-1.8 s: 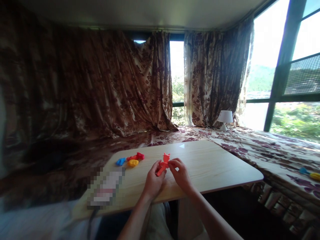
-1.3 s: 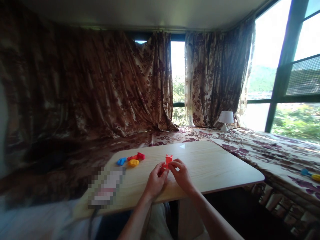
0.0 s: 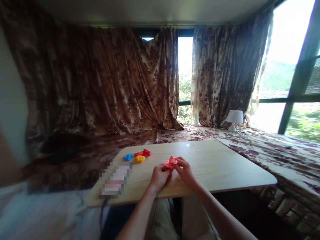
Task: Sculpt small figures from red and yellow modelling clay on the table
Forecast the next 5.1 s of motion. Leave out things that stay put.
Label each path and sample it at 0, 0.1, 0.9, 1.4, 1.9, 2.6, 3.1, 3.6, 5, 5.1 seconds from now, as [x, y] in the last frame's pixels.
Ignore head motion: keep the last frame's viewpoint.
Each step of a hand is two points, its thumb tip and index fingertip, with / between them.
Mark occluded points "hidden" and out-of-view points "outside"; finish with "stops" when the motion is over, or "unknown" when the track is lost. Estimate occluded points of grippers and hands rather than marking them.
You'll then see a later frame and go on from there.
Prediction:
red clay animal figure: [171, 163] [172, 162] [170, 166] [171, 166] [171, 165] [164, 161] [164, 160] [167, 160] [170, 164] [170, 165]
left hand: [173, 168]/[174, 169] [174, 167]/[175, 169] [171, 174]/[171, 175] [165, 170]/[166, 160] [170, 164]/[171, 163] [165, 161]/[166, 160] [166, 161]/[166, 160] [169, 161]/[169, 163] [173, 165]/[172, 159] [173, 165]/[172, 160]
right hand: [173, 163]/[170, 165] [174, 162]/[172, 164] [173, 165]/[171, 168] [172, 165]/[172, 170] [174, 163]/[171, 164] [169, 168]/[167, 171] [169, 167]/[171, 170] [172, 166]/[171, 168] [176, 161]/[175, 170] [179, 158]/[177, 168]

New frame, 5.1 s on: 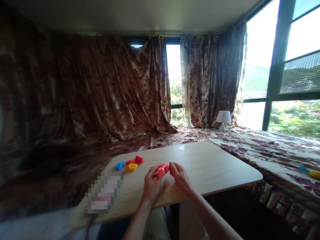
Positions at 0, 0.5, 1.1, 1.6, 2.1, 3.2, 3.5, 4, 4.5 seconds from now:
red clay animal figure: [162, 171] [161, 171] [163, 174] [165, 175] [166, 175] [167, 177] [167, 174] [165, 172] [164, 170]
left hand: [164, 171]/[164, 165] [164, 172]/[163, 164] [167, 174]/[159, 160] [168, 175]/[160, 160] [169, 176]/[161, 160] [169, 176]/[160, 160] [169, 177]/[159, 159] [166, 172]/[158, 159] [164, 170]/[166, 167]
right hand: [171, 163]/[169, 173] [170, 163]/[169, 173] [168, 166]/[168, 171] [168, 167]/[167, 170] [169, 165]/[169, 172] [166, 167]/[165, 169] [169, 165]/[167, 166] [169, 164]/[168, 170] [169, 165]/[169, 174]

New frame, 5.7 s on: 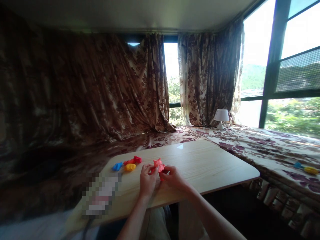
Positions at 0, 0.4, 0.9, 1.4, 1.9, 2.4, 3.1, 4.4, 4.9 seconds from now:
left hand: [158, 166]/[158, 166] [159, 163]/[159, 166] [158, 166]/[159, 165] [161, 166]/[162, 167] [161, 168]/[161, 168] [159, 170]/[160, 170] [160, 171]/[162, 170] [154, 166]/[158, 164] [162, 171]/[164, 168]
right hand: [161, 173]/[160, 176] [160, 171]/[161, 177] [161, 171]/[160, 177] [163, 176]/[163, 180] [163, 177]/[164, 182] [168, 177]/[166, 175] [165, 177]/[164, 180] [164, 173]/[163, 176] [164, 171]/[163, 171]

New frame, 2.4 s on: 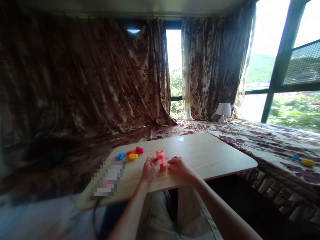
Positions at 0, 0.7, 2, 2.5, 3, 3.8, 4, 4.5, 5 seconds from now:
red clay animal figure: [162, 160] [162, 160] [163, 156] [164, 154] [163, 157] [164, 155] [164, 155] [163, 155] [166, 153]
left hand: [160, 160]/[161, 160] [161, 161]/[163, 159] [155, 156]/[159, 155] [163, 161]/[165, 158] [164, 163]/[165, 163] [167, 164]/[167, 164] [166, 164]/[167, 163] [166, 164]/[168, 164] [166, 163]/[167, 160]
right hand: [168, 167]/[166, 165] [165, 166]/[165, 169] [165, 163]/[163, 165] [165, 160]/[164, 161] [165, 161]/[164, 166] [166, 159]/[164, 160] [166, 159]/[163, 160] [165, 160]/[163, 162] [167, 157]/[166, 161]

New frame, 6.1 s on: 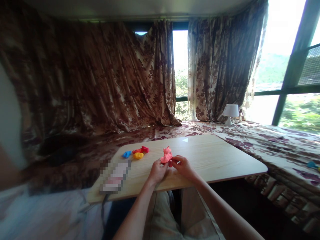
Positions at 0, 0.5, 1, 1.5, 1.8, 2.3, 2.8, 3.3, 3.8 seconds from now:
right hand: [172, 162]/[168, 163] [171, 163]/[169, 163] [169, 166]/[168, 168] [170, 166]/[169, 169] [169, 165]/[168, 166] [172, 166]/[170, 168] [176, 160]/[171, 161] [171, 154]/[170, 163] [172, 155]/[172, 162]

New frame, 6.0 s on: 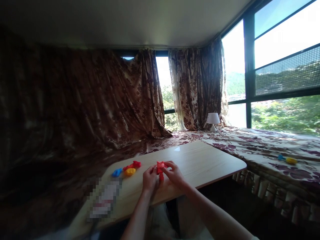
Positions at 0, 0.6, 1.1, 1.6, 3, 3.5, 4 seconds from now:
left hand: [158, 166]/[159, 166] [155, 173]/[158, 171] unknown
right hand: [162, 167]/[160, 165] [163, 164]/[161, 166] [164, 166]/[162, 167] [165, 165]/[162, 164] [166, 162]/[167, 171] [164, 166]/[164, 172] [165, 165]/[165, 173]

